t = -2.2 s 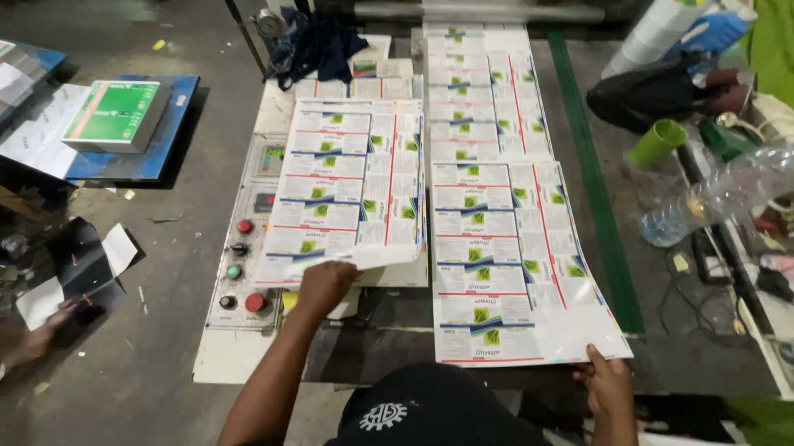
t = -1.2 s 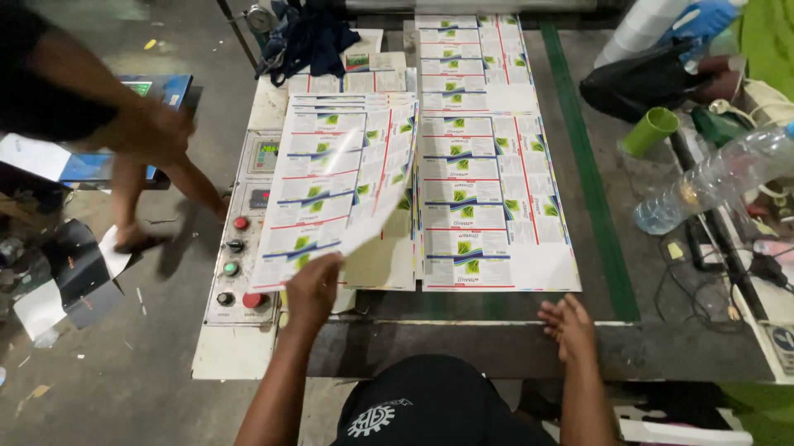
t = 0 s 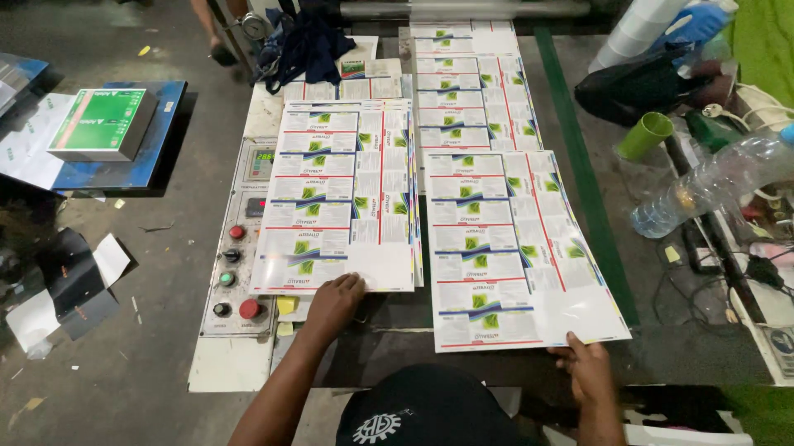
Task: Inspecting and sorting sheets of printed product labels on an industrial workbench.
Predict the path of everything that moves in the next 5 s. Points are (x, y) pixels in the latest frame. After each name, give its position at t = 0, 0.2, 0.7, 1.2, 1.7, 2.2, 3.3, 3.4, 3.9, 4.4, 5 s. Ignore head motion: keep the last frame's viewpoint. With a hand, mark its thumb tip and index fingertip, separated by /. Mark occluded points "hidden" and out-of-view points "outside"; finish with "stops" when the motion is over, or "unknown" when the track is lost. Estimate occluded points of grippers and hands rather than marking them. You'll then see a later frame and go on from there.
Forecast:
printed label sheet: (517, 245) (520, 254) (503, 243) (473, 55) (473, 55) (473, 55) (473, 55) (473, 55) (473, 55) (473, 55) hidden
printed label sheet: (340, 198) (343, 192) (353, 193) (332, 199) (391, 249) (488, 249) (497, 222) (498, 212) (504, 157) stops
printed label sheet: hidden hidden (380, 271) (380, 271) (380, 271) (380, 271) (340, 197) (339, 190) (377, 240) (462, 236) (520, 258)
printed label sheet: hidden hidden hidden hidden hidden hidden (380, 255) (380, 255) (380, 255) (380, 255) (344, 194)
left hand: (357, 296)/(359, 282) (350, 281)/(355, 268) (351, 270)/(347, 270) (338, 265)/(338, 255) (440, 339)/(439, 318) (357, 291)/(356, 272) (329, 263)/(329, 261) (319, 254)/(319, 247) (437, 327)/(435, 318) (383, 307)/(374, 274) (353, 270)/(348, 271)
right hand: (569, 335)/(567, 330) (575, 344)/(574, 340) (557, 334)/(555, 331) (542, 308)/(543, 300) (464, 313)/(462, 306) (559, 318)/(556, 316) (548, 290)/(546, 288) (549, 289)/(545, 290) (458, 321)/(453, 315) (534, 312)/(532, 307) (580, 348)/(577, 345)

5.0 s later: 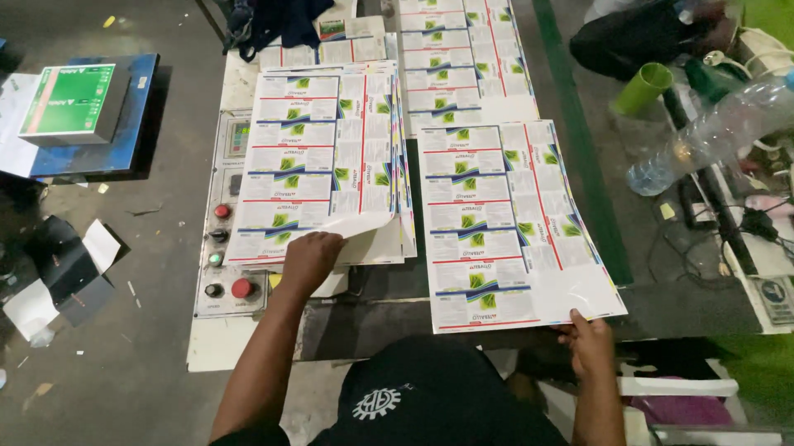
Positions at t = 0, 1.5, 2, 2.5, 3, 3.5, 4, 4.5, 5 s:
printed label sheet: (511, 223) (462, 28) (462, 28) (462, 28) (462, 28) (462, 28) (462, 28) hidden hidden
printed label sheet: (323, 164) (391, 221) (491, 213) (506, 218) (493, 180) (477, 106) stops
printed label sheet: (372, 248) (372, 248) (372, 248) (318, 159) (314, 160) (358, 190) (434, 211) (511, 218) (497, 213)
printed label sheet: hidden hidden hidden (364, 230) (364, 230) (364, 230) (364, 230) (313, 159) (302, 161)
left hand: (343, 244)/(337, 245) (403, 281)/(402, 271) (351, 266)/(348, 258) (331, 234)/(330, 233) (311, 221)/(309, 218) (426, 277)/(428, 266) (376, 264)/(377, 252) (342, 251)/(346, 243) (326, 241)/(329, 239)
right hand: (573, 311)/(571, 307) (486, 278)/(482, 275) (565, 294)/(567, 287) (578, 307)/(580, 299) (555, 257)/(554, 253) (460, 284)/(453, 274) (520, 273)/(517, 269) (586, 299)/(586, 293) (565, 294)/(566, 289)

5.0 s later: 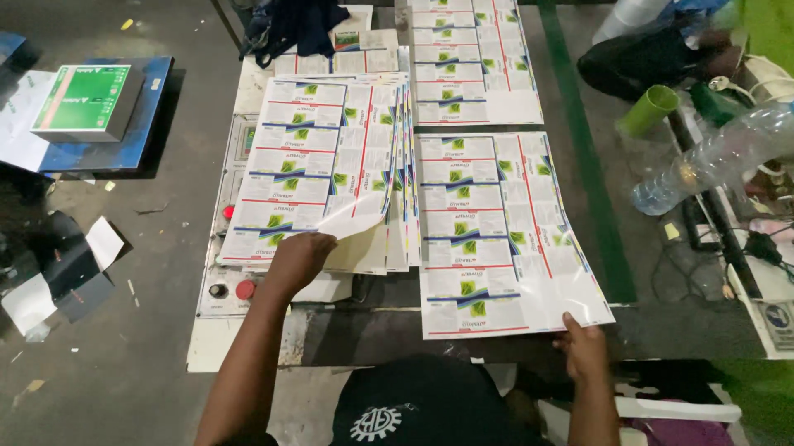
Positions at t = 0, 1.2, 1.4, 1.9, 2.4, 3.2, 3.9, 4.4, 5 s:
printed label sheet: (502, 230) (232, 162) (232, 162) (232, 162) (232, 162) (232, 162) hidden hidden hidden
printed label sheet: (316, 171) (245, 258) (260, 254) (468, 236) (499, 264) (443, 69) stops
printed label sheet: (362, 251) (362, 251) (362, 251) (304, 182) (307, 185) (286, 179) (414, 230) (512, 242) (497, 201)
printed label sheet: hidden hidden hidden hidden hidden (344, 239) (344, 239) (300, 185) (321, 182)
left hand: (331, 250)/(334, 248) (402, 318)/(407, 307) (379, 305)/(382, 297) (341, 276)/(336, 248) (333, 269)/(326, 272) (292, 238)/(287, 230) (390, 285)/(384, 278) (336, 261)/(331, 264) (336, 260)/(334, 258)
right hand: (566, 315)/(567, 310) (423, 288)/(413, 285) (440, 292)/(436, 286) (557, 305)/(564, 291) (577, 341)/(581, 325) (538, 267)/(543, 259) (502, 278)/(501, 269) (575, 294)/(580, 281) (553, 273)/(552, 270)

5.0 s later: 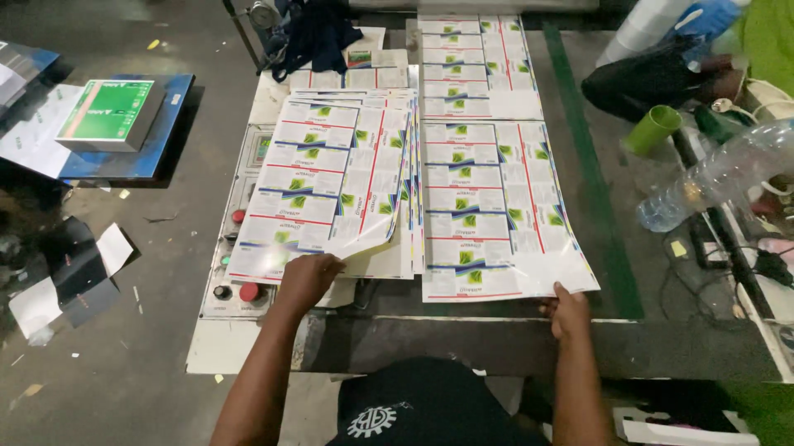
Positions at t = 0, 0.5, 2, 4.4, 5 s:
printed label sheet: (500, 208) (486, 175) (486, 175) hidden hidden
printed label sheet: (329, 188) (287, 178) (519, 267) (457, 103) (457, 103)
printed label sheet: (378, 260) (378, 260) (324, 202) (512, 274) (491, 182)
printed label sheet: hidden hidden (377, 261) (320, 206) (313, 174)
left hand: (341, 267)/(339, 266) (290, 218)/(290, 218) (329, 265)/(325, 265) (336, 274)/(339, 272) (313, 232)/(311, 226)
right hand: (556, 282)/(555, 280) (544, 295)/(541, 288) (598, 353)/(598, 343) (569, 360)/(567, 351) (539, 272)/(545, 267)

